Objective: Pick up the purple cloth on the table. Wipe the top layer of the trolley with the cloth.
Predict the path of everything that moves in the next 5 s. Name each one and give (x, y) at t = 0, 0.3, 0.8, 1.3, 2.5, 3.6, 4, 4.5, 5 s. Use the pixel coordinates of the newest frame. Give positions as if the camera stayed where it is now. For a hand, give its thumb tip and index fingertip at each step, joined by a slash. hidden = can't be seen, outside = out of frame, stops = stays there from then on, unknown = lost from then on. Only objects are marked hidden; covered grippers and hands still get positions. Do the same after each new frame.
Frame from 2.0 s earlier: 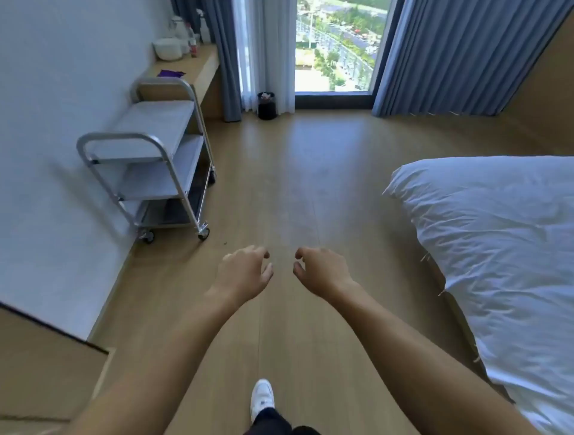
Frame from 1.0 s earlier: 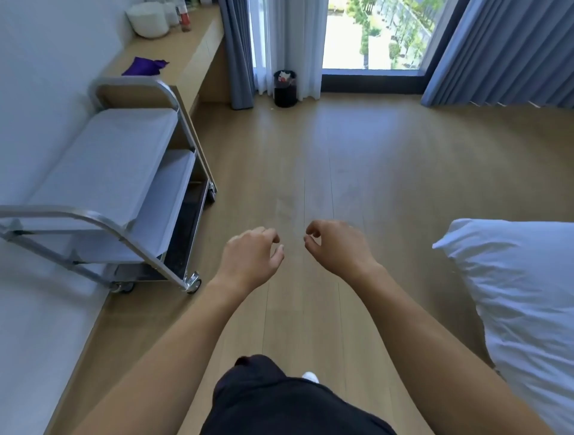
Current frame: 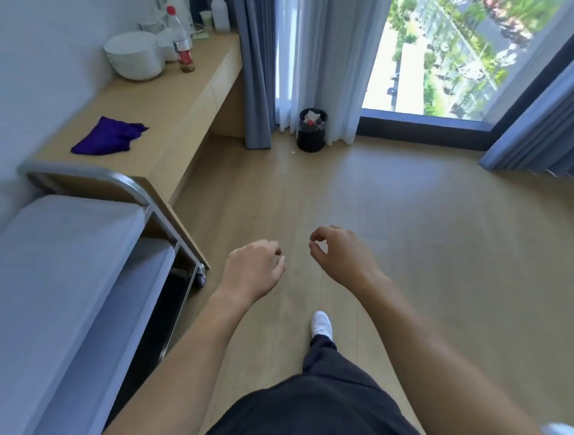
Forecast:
purple cloth: (108, 136) (108, 136) (108, 136) (108, 136) (110, 131) (81, 139) (79, 206) (11, 324) outside
left hand: (283, 254)/(278, 253) (250, 183)/(247, 190) (172, 124)/(172, 131) (105, 115)/(107, 121) (105, 137)/(97, 136) (98, 158)/(101, 161) (97, 222)/(103, 227) (26, 359)/(41, 357) outside
right hand: (314, 241)/(313, 240) (277, 168)/(277, 170) (187, 113)/(190, 118) (120, 97)/(119, 101) (118, 122)/(108, 123) (77, 141)/(62, 140) (74, 208)/(57, 214) (5, 327)/outside outside

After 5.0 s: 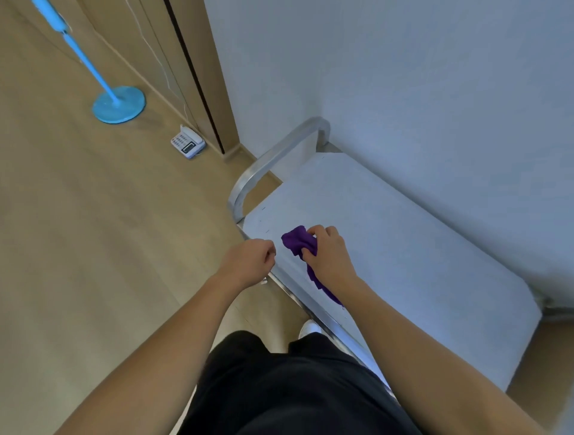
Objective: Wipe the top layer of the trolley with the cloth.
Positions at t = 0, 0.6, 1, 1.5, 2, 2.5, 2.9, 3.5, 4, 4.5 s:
purple cloth: (306, 250) (285, 238) (291, 237) (300, 239) (295, 232) (292, 232) (290, 242) (315, 212) (330, 188) (341, 174)
left hand: (269, 250)/(272, 253) (251, 235)/(251, 233) (243, 239)/(245, 236) (241, 239)/(243, 236) (238, 239)/(240, 239) (241, 238)/(250, 236) (268, 224)/(276, 217) (279, 221)/(288, 207) stops
right hand: (306, 247)/(309, 232) (291, 247)/(298, 230) (291, 252)/(296, 223) (294, 248)/(305, 223) (290, 240)/(298, 216) (287, 239)/(290, 217) (283, 251)/(288, 230) (307, 217)/(312, 202) (320, 182)/(326, 174) (332, 170)/(339, 159)

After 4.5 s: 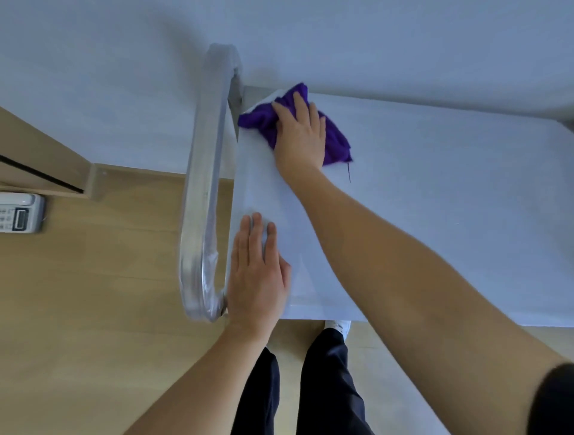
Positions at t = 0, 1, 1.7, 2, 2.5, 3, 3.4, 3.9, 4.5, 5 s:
purple cloth: (298, 126) (325, 233) (382, 250) (386, 288) (408, 285) (426, 235) (376, 197) (349, 183) (337, 152) (314, 140)
left hand: (271, 253)/(264, 226) (270, 253)/(268, 228) (310, 279)/(307, 254) (309, 284)/(308, 255) (303, 282)/(305, 249) (306, 246)/(303, 227) (306, 235)/(303, 214) (307, 217)/(302, 194) stops
right hand: (282, 129)/(278, 106) (312, 244)/(305, 224) (370, 255)/(367, 232) (365, 290)/(369, 264) (391, 285)/(394, 262) (423, 231)/(426, 210) (371, 210)/(371, 184) (339, 189)/(341, 164) (335, 156)/(334, 141) (301, 143)/(298, 119)

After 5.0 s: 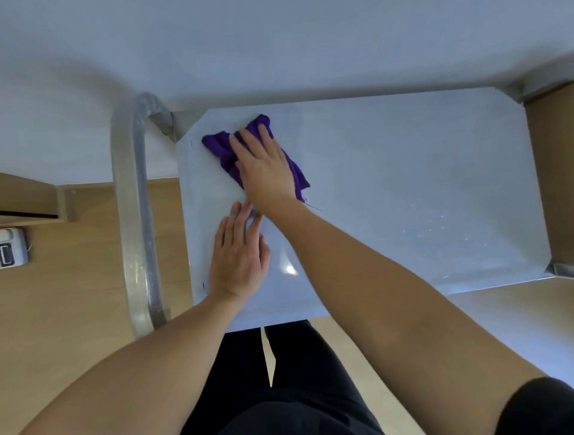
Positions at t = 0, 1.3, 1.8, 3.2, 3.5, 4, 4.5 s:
purple cloth: (255, 159) (278, 137) (278, 171) (320, 239) (345, 250) (383, 261) (410, 258)
left hand: (257, 235)/(253, 213) (259, 234)/(257, 212) (258, 232)/(256, 210) (262, 230)/(259, 208) (259, 231)/(258, 208) (366, 271)/(366, 248) (362, 269)/(359, 243)
right hand: (242, 165)/(235, 140) (280, 144)/(278, 117) (271, 179)/(264, 152) (313, 243)/(313, 221) (342, 252)/(342, 230) (371, 268)/(375, 246) (401, 260)/(403, 237)

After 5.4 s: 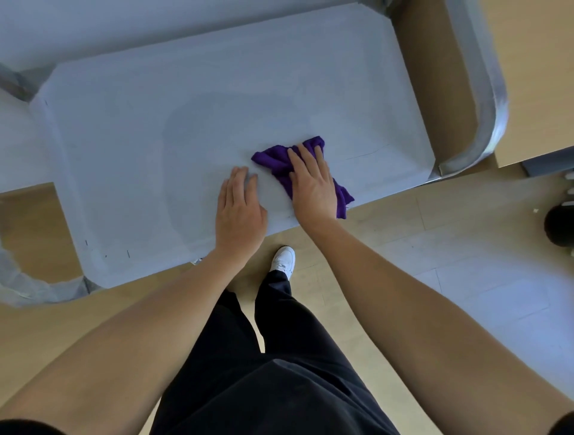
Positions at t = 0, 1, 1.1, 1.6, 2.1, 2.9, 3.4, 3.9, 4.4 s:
purple cloth: (303, 173) (409, 149) (403, 150) (383, 151) (337, 167) (252, 180) (287, 152) (386, 120) (352, 105)
left hand: (251, 204)/(250, 178) (318, 191)/(317, 169) (317, 192)/(316, 169) (314, 192)/(317, 174) (220, 213)/(220, 190) (218, 218)/(217, 188) (249, 193)/(250, 167) (296, 165)/(289, 144) (295, 163)/(289, 142)
right hand: (296, 173)/(294, 152) (408, 149)/(412, 130) (401, 149)/(407, 130) (380, 149)/(382, 129) (328, 167)/(334, 146) (242, 183)/(242, 155) (283, 149)/(281, 129) (384, 116)/(388, 95) (354, 105)/(349, 81)

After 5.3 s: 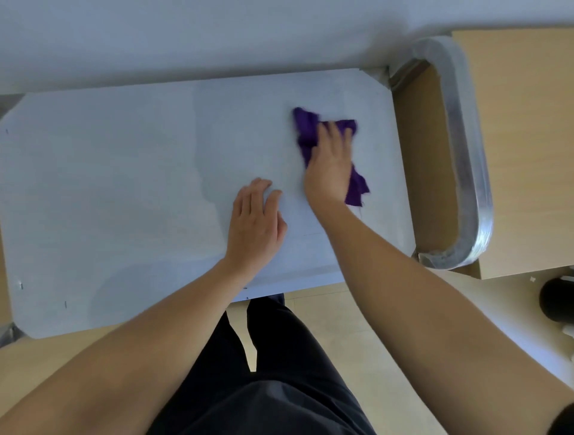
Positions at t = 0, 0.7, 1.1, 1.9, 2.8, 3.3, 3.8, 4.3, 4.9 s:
purple cloth: (329, 152) (298, 139) (349, 124) (271, 127) (324, 173) (277, 178) (243, 166) (177, 145) (188, 124)
left hand: (269, 211)/(271, 194) (267, 200)/(268, 183) (267, 201)/(268, 184) (268, 200)/(270, 183) (190, 226)/(200, 210) (169, 233)/(180, 214) stops
right hand: (322, 153)/(326, 124) (291, 142)/(285, 117) (344, 121)/(352, 92) (267, 135)/(255, 111) (319, 169)/(327, 148) (273, 173)/(279, 151) (242, 165)/(248, 143) (172, 144)/(174, 124) (180, 123)/(179, 101)

